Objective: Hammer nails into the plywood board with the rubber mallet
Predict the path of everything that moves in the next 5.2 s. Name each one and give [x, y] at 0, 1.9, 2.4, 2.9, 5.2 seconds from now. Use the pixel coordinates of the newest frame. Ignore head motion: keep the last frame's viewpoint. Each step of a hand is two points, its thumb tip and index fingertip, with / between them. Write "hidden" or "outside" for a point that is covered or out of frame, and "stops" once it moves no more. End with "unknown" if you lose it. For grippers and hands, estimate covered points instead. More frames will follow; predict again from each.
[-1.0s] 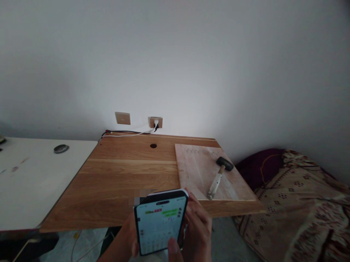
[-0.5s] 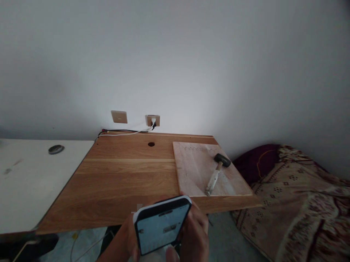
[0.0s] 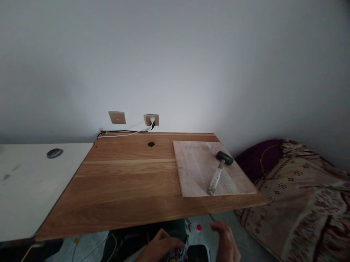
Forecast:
smartphone in white case: [198, 255] hidden hidden [161, 226] hidden
right hand: [225, 235]/[214, 231] [243, 192]/[236, 185] [241, 188]/[247, 182] [196, 215]/[188, 200] [242, 183]/[239, 176]

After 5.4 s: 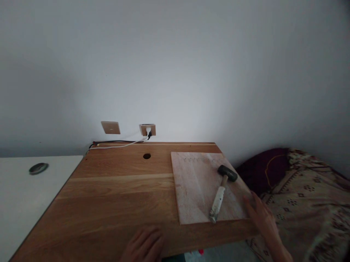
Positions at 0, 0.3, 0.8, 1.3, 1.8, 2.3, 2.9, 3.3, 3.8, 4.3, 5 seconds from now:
plywood board: [207, 186] [202, 185] [158, 189] [156, 189] [149, 193] stops
left hand: [166, 241]/[175, 228] [181, 214]/[184, 195] [118, 216]/[127, 209] [142, 157]/[142, 155] [136, 159]/[139, 157] [139, 162]/[143, 161] [140, 162]/[145, 161] [141, 161]/[145, 162] [139, 161]/[143, 162] [140, 160]/[144, 162] [142, 160]/[143, 161]
right hand: [246, 202]/[246, 192] [246, 203]/[241, 196] [195, 197]/[193, 189] [163, 185]/[162, 190] [175, 161]/[174, 164] [167, 153]/[170, 147] [167, 155]/[169, 150] [167, 154]/[169, 149] [166, 155]/[168, 150] [166, 155]/[168, 150] [170, 158]/[167, 153]

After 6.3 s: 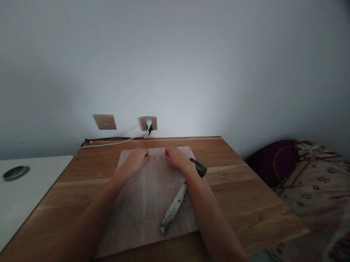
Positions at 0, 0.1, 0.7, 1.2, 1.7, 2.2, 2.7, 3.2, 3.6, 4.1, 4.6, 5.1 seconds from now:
bunch of small metal nails: [156, 156] [156, 157] [155, 157] [155, 158] [156, 159] [162, 163] [162, 163] [162, 163] [157, 164] [156, 166] [156, 166] [154, 168]
left hand: [149, 157]/[148, 160] [149, 157]/[148, 160] [150, 155]/[148, 160] [150, 163]/[148, 165] [148, 165]/[150, 168] [151, 165]/[150, 161] [153, 157]/[158, 158] [145, 161]/[146, 164] [143, 164]/[145, 163] [148, 172]/[150, 167] [149, 173]/[153, 172] [145, 157]/[147, 156]
right hand: [169, 155]/[165, 157] [168, 155]/[165, 157] [158, 156]/[157, 153] [162, 154]/[156, 155] [164, 157]/[158, 153] [169, 154]/[165, 153] [177, 149]/[173, 146] [170, 153]/[166, 152] [162, 158]/[161, 157] [163, 167]/[162, 163] [166, 172]/[160, 167] [174, 153]/[172, 147]

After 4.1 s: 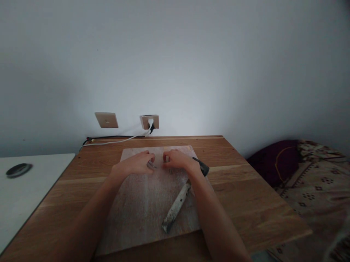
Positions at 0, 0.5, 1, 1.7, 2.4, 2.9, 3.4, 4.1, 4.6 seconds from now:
plywood board: [156, 194] [156, 194] [156, 194] [156, 194] [153, 194] [130, 192] [97, 199] [99, 195] [112, 197]
rubber mallet with white handle: [186, 188] [186, 188] [186, 188] [185, 186] [127, 181] stops
bunch of small metal nails: [157, 164] [158, 165] [156, 181] stops
left hand: [150, 171]/[151, 166] [151, 171]/[155, 171] [148, 155]/[149, 155] [147, 219]/[153, 203] [143, 227]/[153, 214] unknown
right hand: [165, 166]/[164, 162] [168, 170]/[162, 166] [176, 152]/[174, 146] [195, 167]/[193, 158] [196, 172]/[195, 163] [172, 194]/[174, 183] [150, 201]/[149, 189] [147, 204]/[148, 191] [159, 207]/[161, 195]

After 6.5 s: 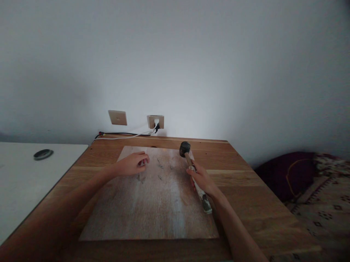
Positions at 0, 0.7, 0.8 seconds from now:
rubber mallet with white handle: [194, 175] [186, 184] [189, 184]
left hand: [141, 167]/[145, 166] [154, 169]/[161, 165] [153, 164]/[160, 159]
right hand: [186, 170]/[184, 161] [181, 185]/[175, 170] [182, 184]/[175, 170]

